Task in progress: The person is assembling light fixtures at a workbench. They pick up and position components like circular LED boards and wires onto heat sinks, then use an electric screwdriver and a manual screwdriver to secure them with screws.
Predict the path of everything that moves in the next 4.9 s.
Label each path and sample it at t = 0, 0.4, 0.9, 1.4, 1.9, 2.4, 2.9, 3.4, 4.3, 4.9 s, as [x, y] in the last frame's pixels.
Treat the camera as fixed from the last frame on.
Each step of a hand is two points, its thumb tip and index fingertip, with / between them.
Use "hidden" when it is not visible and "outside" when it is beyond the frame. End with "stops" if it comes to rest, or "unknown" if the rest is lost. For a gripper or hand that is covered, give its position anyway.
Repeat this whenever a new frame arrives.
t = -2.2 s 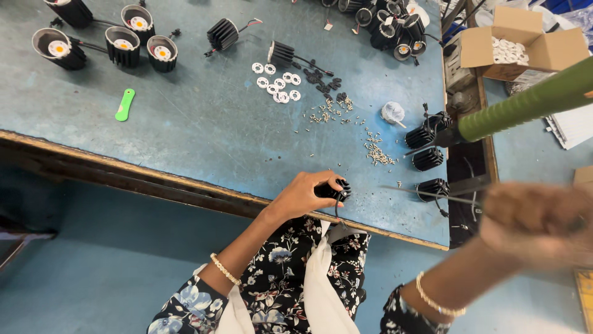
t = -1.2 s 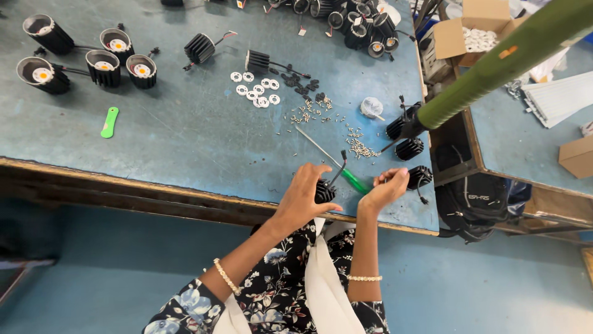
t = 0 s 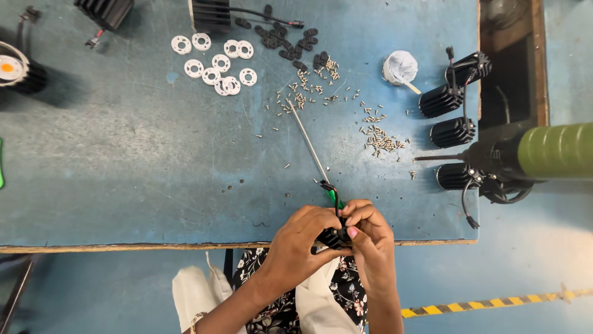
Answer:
black finned heat sink with cable: [334, 237] [335, 236] [334, 234] [335, 232] [333, 229] [327, 235] [328, 237] [328, 241] [327, 238] [323, 228]
olive green electric screwdriver: [551, 151] [551, 151] [551, 151] [551, 151] [551, 151] [551, 151] outside outside outside outside
left hand: [349, 255]/[337, 224] [348, 253]/[341, 222] [345, 246]/[340, 219] [346, 246]/[341, 219] [337, 233]/[340, 221] [333, 234]/[337, 222] [338, 233]/[339, 223] [338, 237]/[342, 224] [345, 243]/[341, 230] [335, 229]/[330, 220]
right hand: [349, 229]/[353, 222] [348, 229]/[363, 211] [347, 229]/[359, 211] [347, 229]/[361, 211] [347, 229]/[364, 208] [511, 253]/[557, 225] outside outside unknown

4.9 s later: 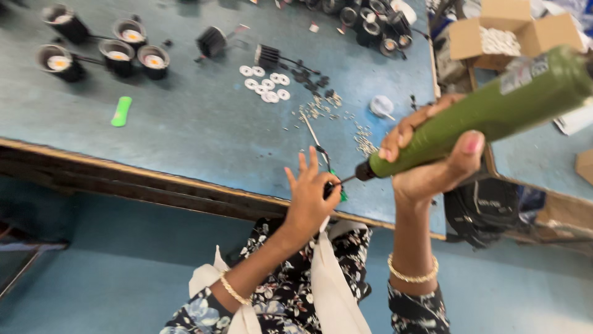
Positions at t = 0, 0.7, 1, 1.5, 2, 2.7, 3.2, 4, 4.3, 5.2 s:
olive green electric screwdriver: [473, 119] [444, 133] [445, 133] [449, 131] [455, 123] [438, 109] [416, 101] [430, 110] stops
left hand: [338, 190]/[335, 184] [341, 193]/[333, 189] [338, 194]/[333, 192] [336, 192]/[331, 190] [318, 192]/[337, 181] [335, 194]/[336, 181] [344, 197]/[334, 180] [335, 203]/[330, 181] stops
right hand: [478, 142]/[431, 118] [477, 146]/[431, 123] [481, 148]/[432, 128] [474, 150]/[426, 128] [464, 150]/[426, 118] [441, 129]/[410, 111] [416, 117]/[388, 110] [428, 121]/[400, 110] [419, 126]/[397, 109] [437, 129]/[400, 114]

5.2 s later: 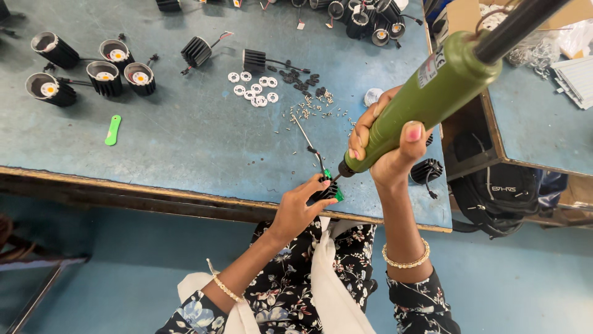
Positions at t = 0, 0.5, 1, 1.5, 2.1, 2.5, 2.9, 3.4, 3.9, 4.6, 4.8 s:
olive green electric screwdriver: [419, 105] [424, 105] [420, 100] [413, 100] [426, 102] [423, 97] [420, 97] [425, 96] [484, 94] [470, 89] [465, 90]
left hand: [332, 203]/[325, 183] [331, 204]/[325, 183] [332, 203]/[325, 183] [334, 202]/[326, 182] [333, 203]/[326, 181] [333, 202]/[327, 182] [334, 202]/[327, 183] [334, 202]/[325, 179] [332, 206]/[325, 185] [327, 209]/[331, 194] [330, 204]/[331, 188]
right hand: [416, 126]/[383, 111] [424, 124]/[386, 110] [421, 119]/[383, 107] [418, 117]/[382, 104] [420, 122]/[390, 110] [412, 122]/[382, 114] [412, 124]/[381, 117] [423, 122]/[387, 112] [517, 114]/[441, 108] [529, 82]/[472, 92] [522, 85]/[470, 94]

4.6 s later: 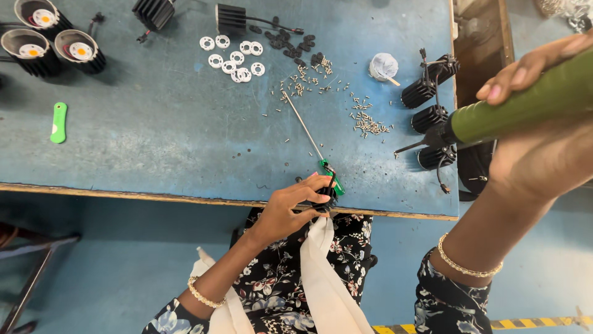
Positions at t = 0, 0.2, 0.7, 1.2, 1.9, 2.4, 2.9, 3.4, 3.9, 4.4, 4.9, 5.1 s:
olive green electric screwdriver: [528, 104] [518, 102] [515, 120] [510, 140] [511, 172] [479, 164] [467, 158] [446, 116] [458, 135] [460, 141] [558, 100] [585, 87]
left hand: [321, 215]/[325, 199] [324, 212]/[325, 194] [331, 209]/[322, 184] [334, 208]/[328, 186] [334, 207]/[327, 187] [334, 206]/[327, 186] [331, 212]/[324, 188] [332, 214]/[323, 190] [332, 218]/[322, 185] [332, 216]/[322, 187] [331, 218]/[322, 193] [332, 219]/[322, 192]
right hand: outside/[527, 103] outside/[521, 103] outside/[506, 116] [583, 171]/[483, 141] outside/[500, 168] [546, 218]/[449, 147] [493, 192]/[425, 145] [450, 159]/[393, 134] [470, 193]/[402, 147] [478, 201]/[412, 151] outside/[490, 126] outside/[522, 115]

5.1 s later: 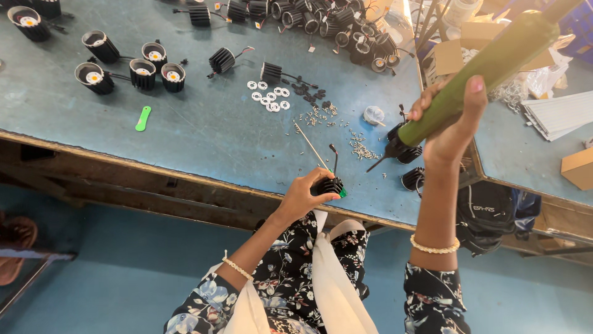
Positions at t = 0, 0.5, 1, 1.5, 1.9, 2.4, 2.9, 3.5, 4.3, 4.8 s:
manual screwdriver with green handle: [319, 158] [319, 158] [366, 164] [399, 169] [397, 170] [395, 164] [385, 161] [381, 153] [390, 155] [425, 198]
olive green electric screwdriver: [471, 83] [493, 80] stops
right hand: [485, 83]/[443, 95] [388, 175]/[390, 166] [394, 170]/[395, 166] [436, 155]/[439, 155] [435, 154]/[439, 155] [424, 145]/[425, 144] [395, 150]/[398, 144] [381, 136]/[384, 122] [401, 143]/[396, 124] [450, 206]/[453, 203]

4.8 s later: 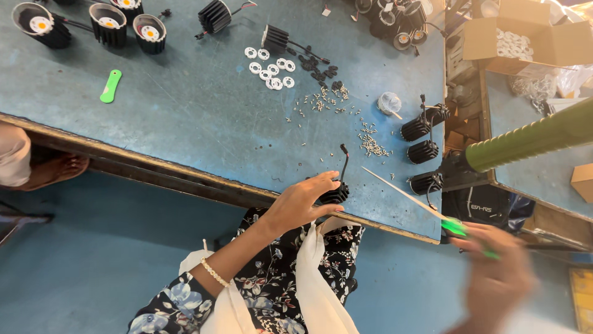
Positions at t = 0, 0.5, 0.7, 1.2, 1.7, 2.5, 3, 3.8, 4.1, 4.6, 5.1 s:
manual screwdriver with green handle: [434, 213] [357, 166] [355, 172] stops
left hand: [340, 207]/[335, 185] [338, 210]/[333, 189] [336, 209]/[334, 187] [338, 209]/[335, 187] [336, 207]/[335, 190] [334, 197]/[339, 189] [337, 192]/[338, 188] [338, 188]/[341, 188] [341, 199]/[340, 186] [341, 210]/[335, 187] [341, 208]/[338, 188]
right hand: [466, 236]/[469, 231] [372, 195]/[372, 188] [344, 202]/[348, 186] [336, 215]/[348, 196] [336, 221]/[349, 201] [334, 219]/[347, 200] [346, 210]/[348, 203] [349, 206]/[358, 195] stops

